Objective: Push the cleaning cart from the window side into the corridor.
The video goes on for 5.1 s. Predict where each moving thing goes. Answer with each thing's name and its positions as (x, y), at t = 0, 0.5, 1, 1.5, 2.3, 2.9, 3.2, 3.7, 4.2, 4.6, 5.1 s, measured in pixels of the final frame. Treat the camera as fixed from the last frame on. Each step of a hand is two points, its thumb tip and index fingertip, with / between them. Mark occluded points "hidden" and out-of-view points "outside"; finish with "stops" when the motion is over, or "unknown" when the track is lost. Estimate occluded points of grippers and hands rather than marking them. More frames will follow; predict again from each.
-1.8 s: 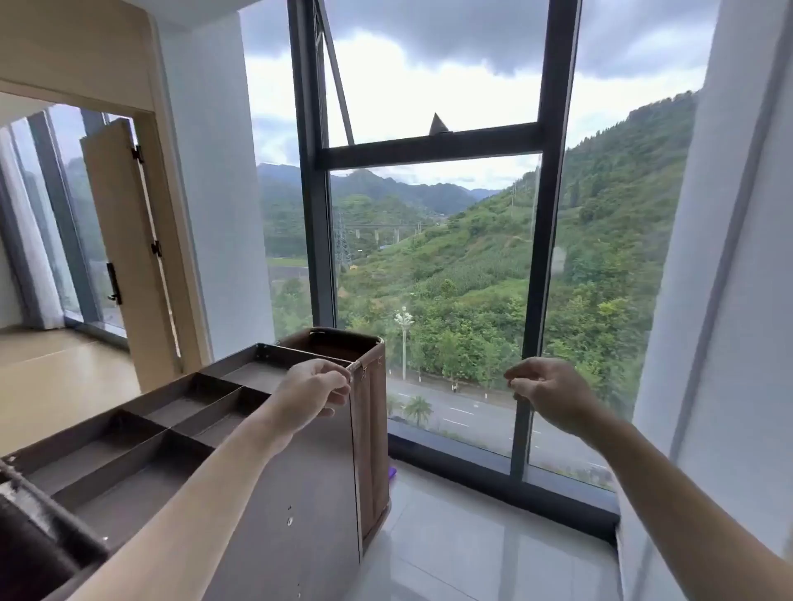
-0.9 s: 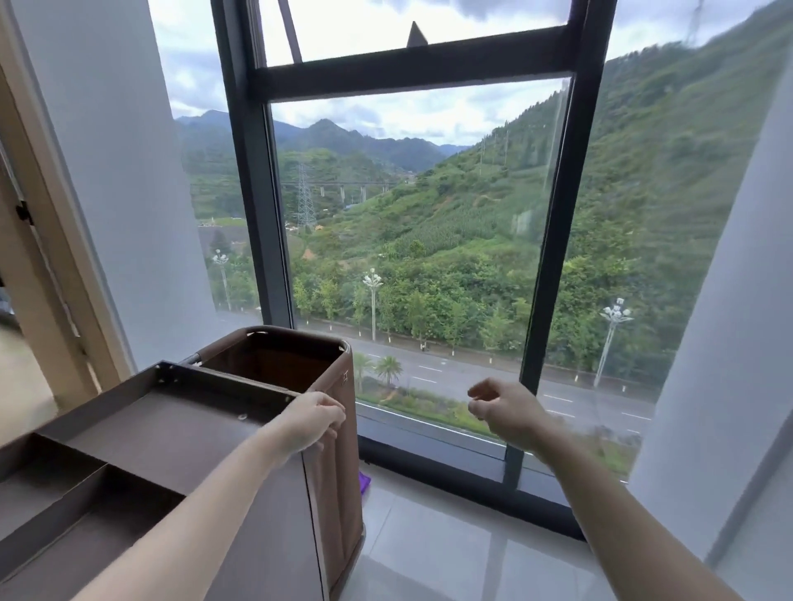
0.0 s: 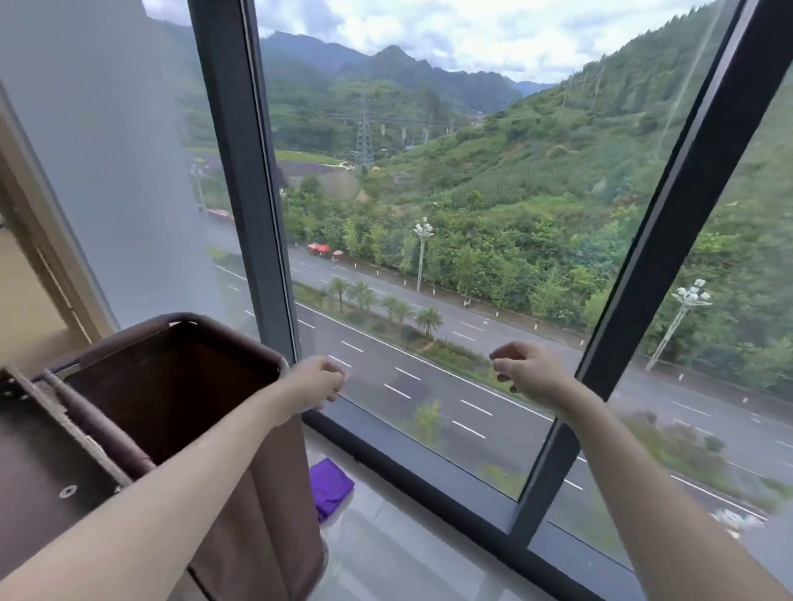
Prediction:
brown housekeeping cart: (136, 465) (136, 465) (136, 465) (46, 540) outside outside outside outside outside outside outside
left hand: (335, 380)/(342, 380) (329, 328)/(336, 327) (291, 282)/(296, 280) (224, 309)/(209, 304) (228, 328)/(221, 336) (235, 331)/(245, 356) (236, 351)/(247, 361) (190, 378)/(210, 391) (202, 374)/(212, 388) (201, 363)/(220, 374) (201, 351)/(227, 364)
right hand: (495, 364)/(490, 366) (414, 322)/(411, 324) (364, 267)/(360, 267) (266, 287)/(264, 291) (194, 321)/(201, 331) (187, 324)/(197, 323) (175, 329)/(185, 329) (120, 354)/(132, 356) (128, 351)/(140, 350) (133, 347)/(142, 347) (126, 341)/(135, 338)

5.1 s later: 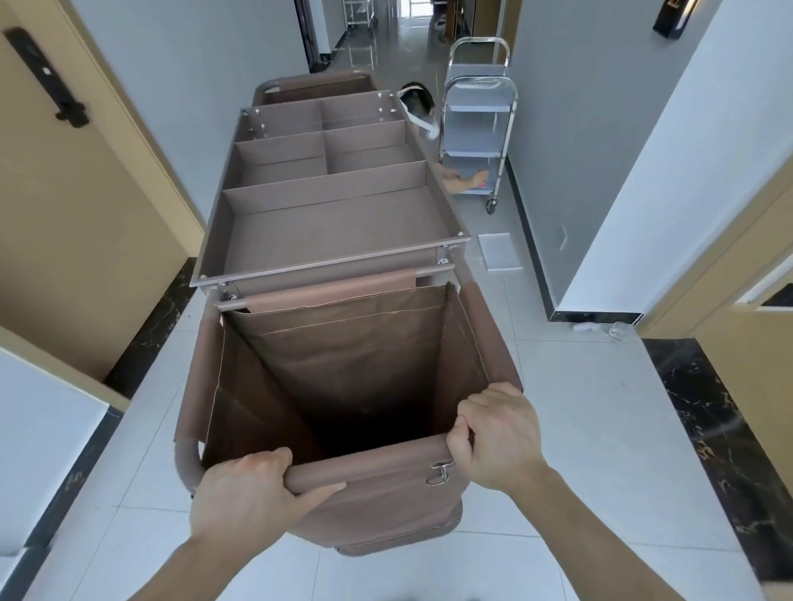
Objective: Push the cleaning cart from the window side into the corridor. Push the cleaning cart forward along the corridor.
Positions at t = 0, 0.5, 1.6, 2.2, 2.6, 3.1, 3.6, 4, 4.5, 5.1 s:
brown housekeeping cart: (347, 304) (344, 294) (293, 202) (281, 153) (285, 120) (274, 89) (272, 66) (278, 50) (279, 33) (298, 18)
left hand: (337, 485)/(276, 498) (363, 455)/(301, 476) (319, 296)/(273, 312) (290, 224)/(251, 229) (284, 189)/(251, 199) (278, 145)/(250, 144) (273, 116)/(251, 121) (271, 98)/(250, 100) (271, 71)/(255, 76) (287, 49)/(276, 55)
right hand: (465, 414)/(478, 435) (474, 381)/(488, 399) (402, 248)/(411, 268) (363, 199)/(369, 216) (325, 169)/(348, 182) (310, 139)/(334, 144) (300, 109)/(321, 116) (294, 92)/(314, 99) (293, 73)/(310, 79) (303, 47)/(320, 56)

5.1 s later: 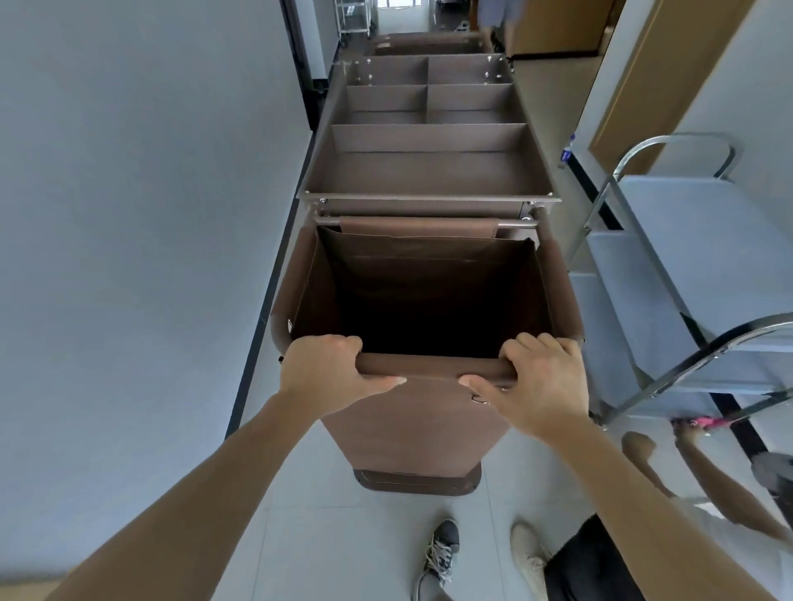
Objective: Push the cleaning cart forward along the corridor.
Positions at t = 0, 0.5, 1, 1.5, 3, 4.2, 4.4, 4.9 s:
brown housekeeping cart: (425, 245) (435, 142) (433, 79) (440, 38) outside outside outside outside
left hand: (401, 371)/(350, 372) (413, 225)/(375, 235) (418, 142)/(390, 155) (428, 87)/(405, 103) (443, 8)/(426, 21) outside outside outside
right hand: (466, 373)/(508, 377) (457, 227)/(486, 239) (456, 139)/(466, 156) (457, 76)/(467, 101) (462, 4)/(467, 10) outside outside outside

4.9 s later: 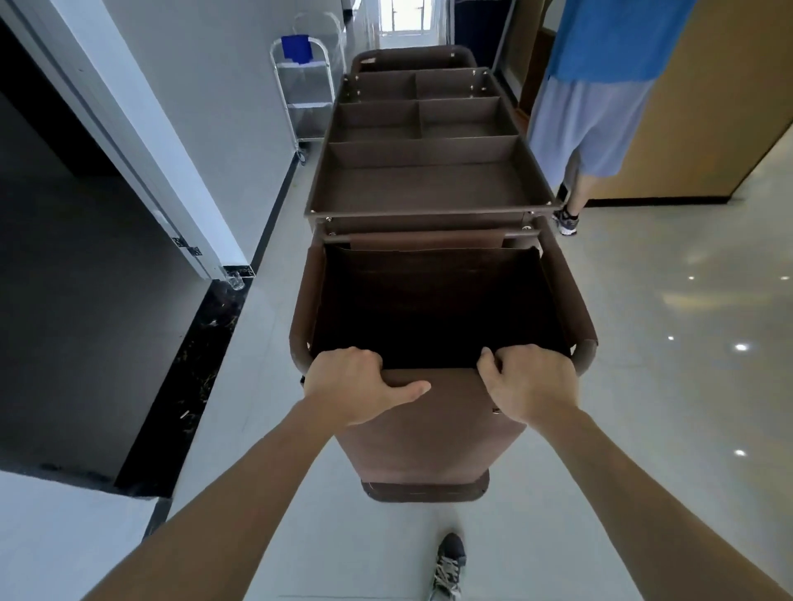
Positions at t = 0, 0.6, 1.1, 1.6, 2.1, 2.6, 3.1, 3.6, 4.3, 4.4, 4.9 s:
brown housekeeping cart: (434, 254) (430, 143) (420, 89) (417, 62) (418, 35) (413, 16) (407, 2) outside outside outside outside
left hand: (430, 383)/(370, 390) (422, 221)/(383, 235) (413, 156)/(390, 161) (411, 116)/(391, 121) (410, 82)/(393, 80) (409, 57)/(392, 62) (405, 39)/(392, 41) (398, 28)/(391, 24) (390, 13)/(392, 7) (390, 11)/(393, 4) (391, 3)/outside
right hand: (485, 346)/(506, 390) (444, 228)/(470, 235) (432, 153)/(458, 161) (428, 117)/(449, 120) (425, 85)/(442, 85) (421, 57)/(436, 59) (417, 37)/(430, 40) (417, 27)/(427, 23) (419, 12)/(424, 8) (420, 12)/(424, 7) outside

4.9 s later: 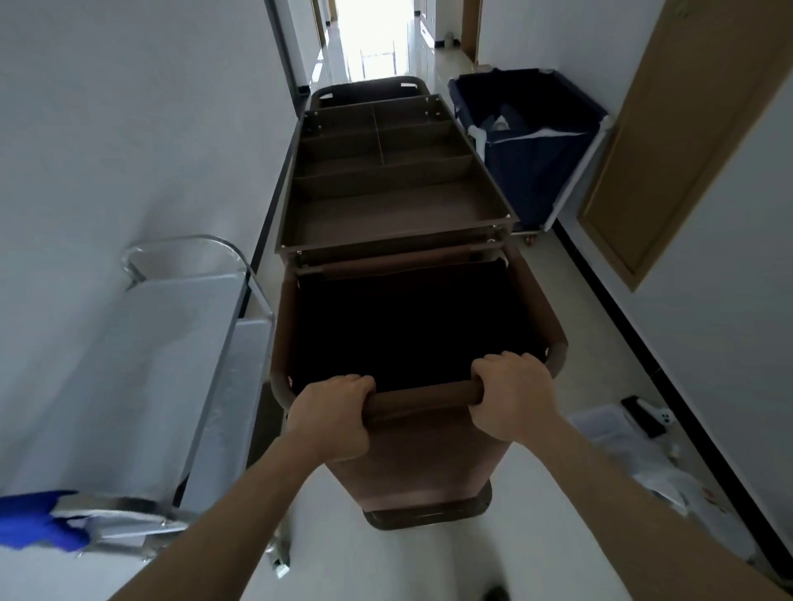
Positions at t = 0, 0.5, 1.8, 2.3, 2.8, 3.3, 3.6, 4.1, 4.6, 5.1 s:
brown housekeeping cart: (403, 275) (392, 180) (364, 91) (361, 71) (358, 55) (351, 34) (347, 28) (350, 20) (352, 14) (352, 6)
left hand: (358, 430)/(369, 410) (342, 295)/(347, 280) (341, 156)/(346, 151) (340, 124)/(343, 124) (352, 96)/(340, 99) (350, 67)/(338, 80) (346, 58)/(333, 69) (345, 48)/(332, 57) (345, 40)/(333, 47) (348, 28)/(337, 34)
right hand: (480, 402)/(484, 398) (442, 274)/(447, 265) (404, 147)/(404, 140) (392, 116)/(392, 113) (372, 93)/(380, 97) (360, 60)/(375, 71) (356, 51)/(370, 61) (352, 42)/(366, 50) (352, 35)/(366, 42) (354, 25)/(366, 32)

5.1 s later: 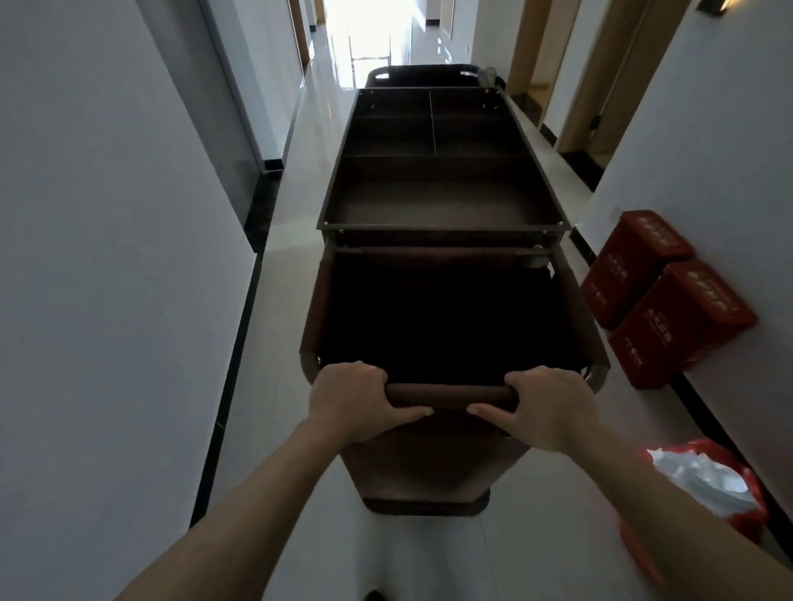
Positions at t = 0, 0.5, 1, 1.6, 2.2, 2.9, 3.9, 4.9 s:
brown housekeeping cart: (446, 270) (443, 176) (450, 119) (439, 74) (424, 43) (419, 19) outside outside
left hand: (432, 404)/(372, 402) (426, 268)/(384, 274) (432, 192)/(396, 202) (431, 132)/(404, 139) (422, 86)/(401, 94) (414, 54)/(397, 61) (406, 26)/(393, 37) (398, 17)/(389, 20)
right hand: (470, 404)/(517, 406) (452, 264)/(493, 272) (456, 191)/(483, 196) (450, 126)/(471, 135) (435, 84)/(454, 93) (425, 53)/(440, 59) (415, 24)/(428, 28) (409, 7)/(419, 9)

